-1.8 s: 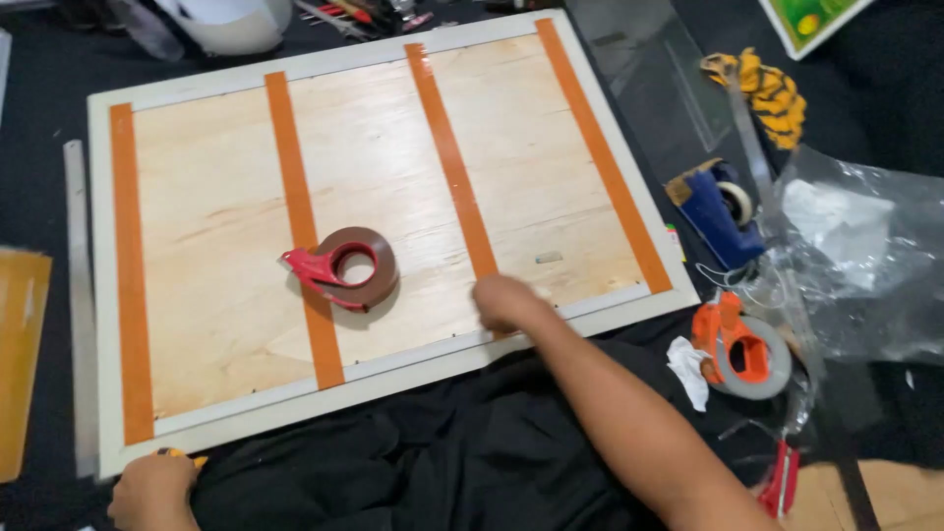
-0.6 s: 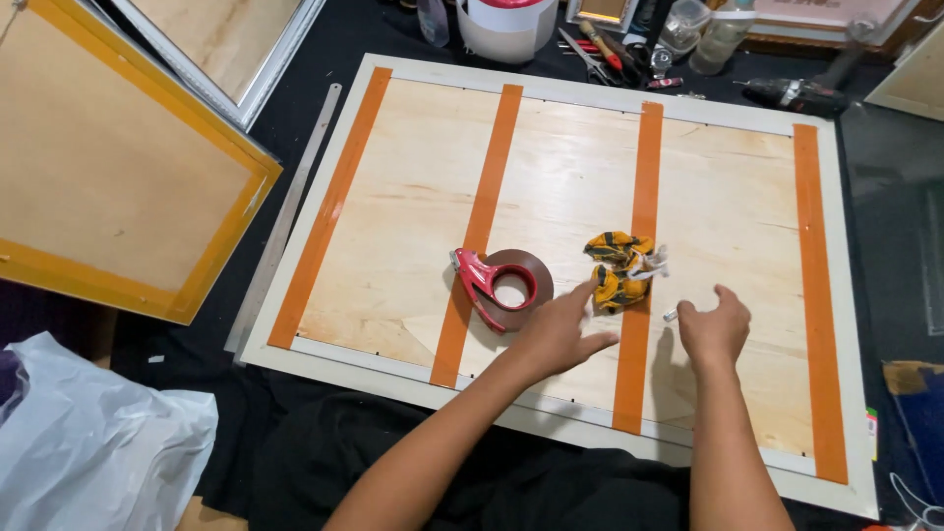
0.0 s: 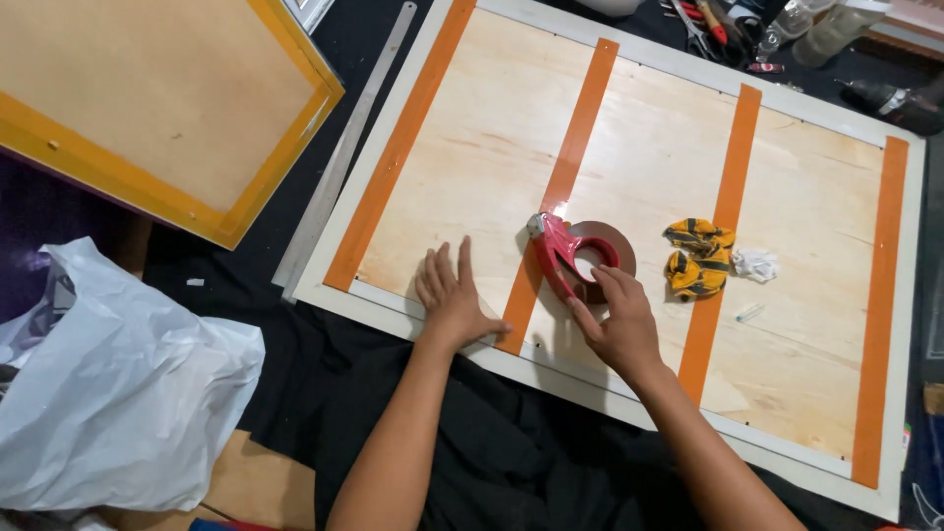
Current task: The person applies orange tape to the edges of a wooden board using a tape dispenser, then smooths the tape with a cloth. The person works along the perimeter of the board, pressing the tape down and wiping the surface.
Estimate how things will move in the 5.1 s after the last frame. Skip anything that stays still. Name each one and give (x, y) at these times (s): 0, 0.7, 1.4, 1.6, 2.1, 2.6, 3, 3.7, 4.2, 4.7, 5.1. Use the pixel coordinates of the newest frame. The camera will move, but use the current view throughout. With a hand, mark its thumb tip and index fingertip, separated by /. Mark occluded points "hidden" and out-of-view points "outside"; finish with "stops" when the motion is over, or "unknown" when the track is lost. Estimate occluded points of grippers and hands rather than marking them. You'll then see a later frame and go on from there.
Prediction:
red tape dispenser with orange-brown tape: (581, 260) (626, 274) (692, 337) (685, 339) (681, 343) (658, 358) (651, 381) (612, 401) (474, 337) (433, 300) (422, 292)
left hand: (510, 329)/(464, 240) (517, 353)/(513, 273) (552, 351)/(485, 270) (542, 349)/(475, 278) (544, 343)/(474, 278) (589, 330)/(579, 328) (629, 385)/(611, 378) (545, 364)/(535, 378) (349, 288)/(345, 293) (324, 274)/(311, 246) (322, 268)/(303, 243)
right hand: (570, 300)/(594, 273) (629, 294)/(634, 295) (702, 371)/(717, 352) (696, 372)/(712, 348) (701, 382)/(716, 349) (694, 422)/(685, 379) (681, 445)/(666, 395) (635, 472)/(626, 383) (487, 382)/(465, 323) (427, 334)/(418, 284) (408, 316)/(410, 274)

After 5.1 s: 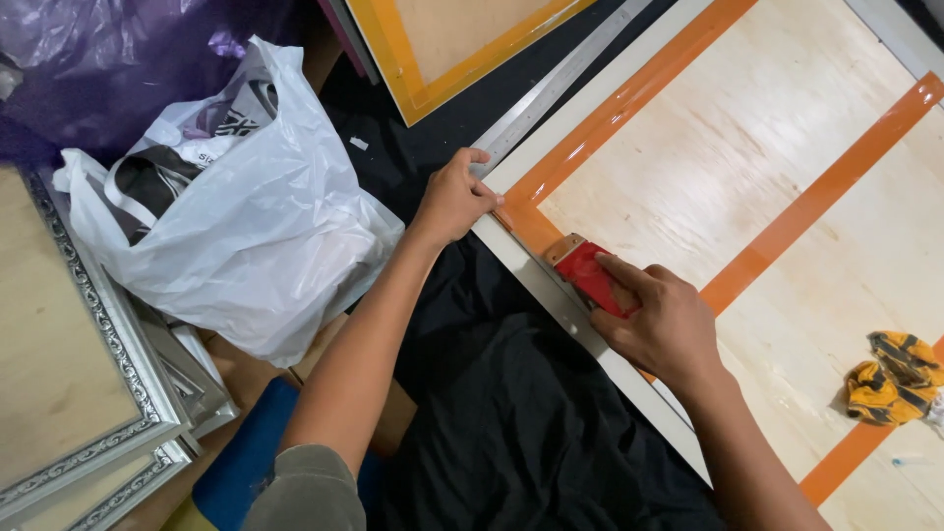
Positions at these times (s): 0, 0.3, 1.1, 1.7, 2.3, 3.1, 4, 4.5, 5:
left hand: (498, 200)/(487, 161) (499, 198)/(486, 160) (498, 199)/(484, 159) (499, 199)/(486, 159) (498, 200)/(485, 158) (498, 200)/(484, 158) (501, 202)/(478, 153) (526, 252)/(528, 196) (529, 250)/(517, 188)

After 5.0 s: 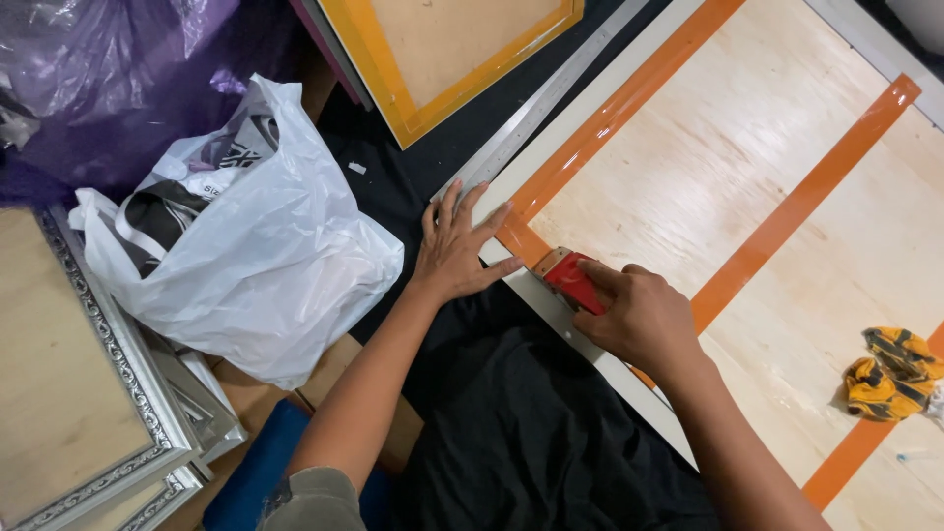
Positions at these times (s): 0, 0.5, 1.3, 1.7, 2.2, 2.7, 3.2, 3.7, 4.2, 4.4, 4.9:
left hand: (524, 265)/(510, 206) (525, 264)/(507, 201) (497, 250)/(484, 223) (529, 287)/(510, 207) (539, 306)/(531, 222) (511, 262)/(500, 198) (499, 252)/(460, 158) (500, 251)/(439, 181) (472, 222)/(421, 177) (501, 244)/(422, 180) (507, 245)/(422, 183)

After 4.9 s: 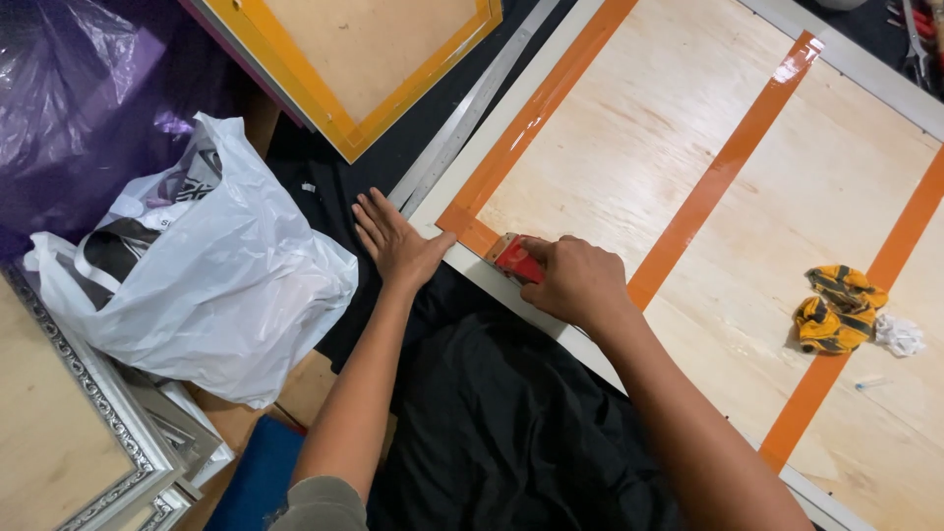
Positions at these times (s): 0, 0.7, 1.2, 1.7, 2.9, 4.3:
red tape dispenser with orange-brown tape: (518, 260) (519, 261) (534, 269) (734, 417) (725, 416) (722, 409)
left hand: (459, 240)/(372, 193) (497, 312)/(503, 231) stops
right hand: (534, 290)/(527, 247) (522, 292)/(526, 249) (543, 305)/(527, 252) (756, 470)/(734, 398) (749, 461)/(720, 403) (743, 454)/(717, 396)

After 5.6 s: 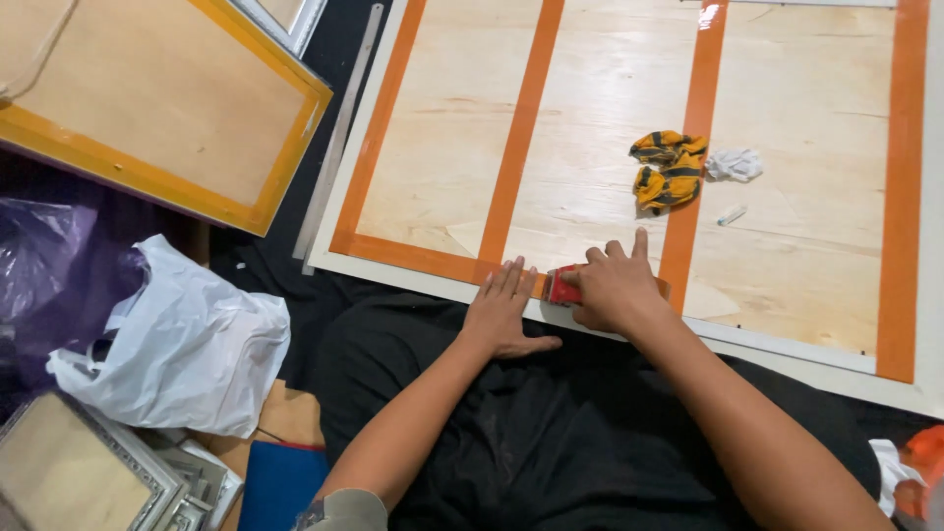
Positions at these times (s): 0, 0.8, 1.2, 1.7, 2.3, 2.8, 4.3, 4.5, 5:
red tape dispenser with orange-brown tape: (572, 288) (571, 288) (572, 290) (572, 285) (575, 285) (571, 288) (573, 290) (577, 287) (611, 287)
yellow and black striped cloth: (668, 171) (668, 171) (668, 171) (668, 171) (513, 255) (494, 272) (359, 258) (452, 267) (518, 243)
left hand: (563, 347)/(532, 271) (518, 295)/(469, 259) (443, 235)/(388, 246) (655, 195)/(655, 149) (518, 265)/(504, 233) (510, 313)/(511, 274) (382, 261)/(368, 248) (479, 283)/(470, 264) (543, 330)/(535, 282)
right hand: (584, 311)/(567, 282) (582, 305)/(570, 279) (576, 308)/(570, 280) (562, 303)/(570, 275) (583, 297)/(572, 267) (576, 301)/(572, 276) (576, 303)/(570, 273) (574, 298)/(568, 269) (635, 270)/(659, 223)

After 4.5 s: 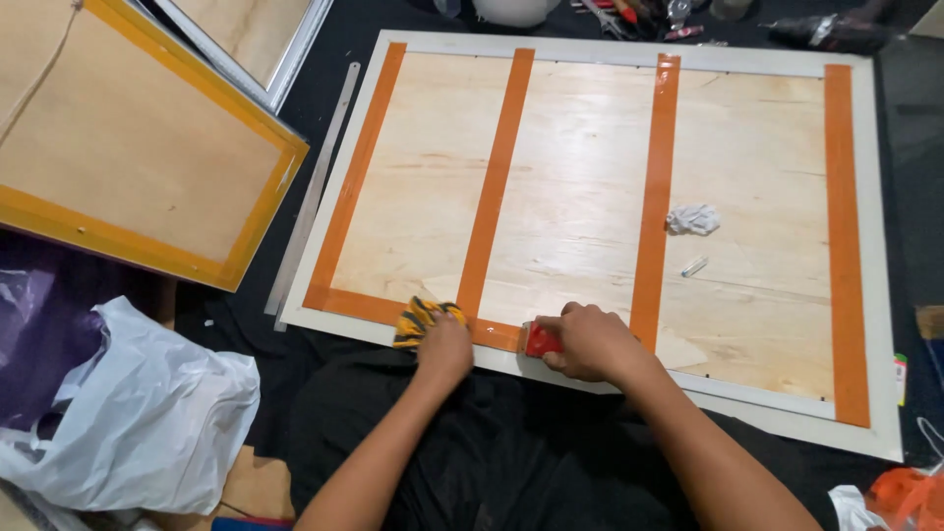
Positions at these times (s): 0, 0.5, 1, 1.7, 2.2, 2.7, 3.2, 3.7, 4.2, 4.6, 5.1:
red tape dispenser with orange-brown tape: (549, 341) (582, 341) (582, 341) (582, 341) (582, 341) (582, 341) (582, 341) (582, 341) (560, 340) (553, 341) (702, 364)
yellow and black striped cloth: (426, 320) (491, 296) (491, 296) (491, 296) (491, 296) (491, 296) (491, 296) (490, 285) (476, 256) stops
left hand: (454, 335)/(445, 316) (519, 383)/(509, 335) (523, 389)/(506, 335) (556, 400)/(527, 332) (578, 406)/(542, 346) (706, 514)/(670, 501) (519, 374)/(500, 337) (505, 310)/(507, 281) (538, 395)/(512, 318) (554, 408)/(523, 318) (549, 410)/(521, 318)
right hand: (545, 356)/(540, 325) (601, 332)/(621, 283) outside (632, 486)/(671, 488) (812, 450)/(827, 458) outside outside (670, 363)/(655, 310) (573, 370)/(556, 323) (572, 355)/(555, 331) (734, 395)/(696, 353)

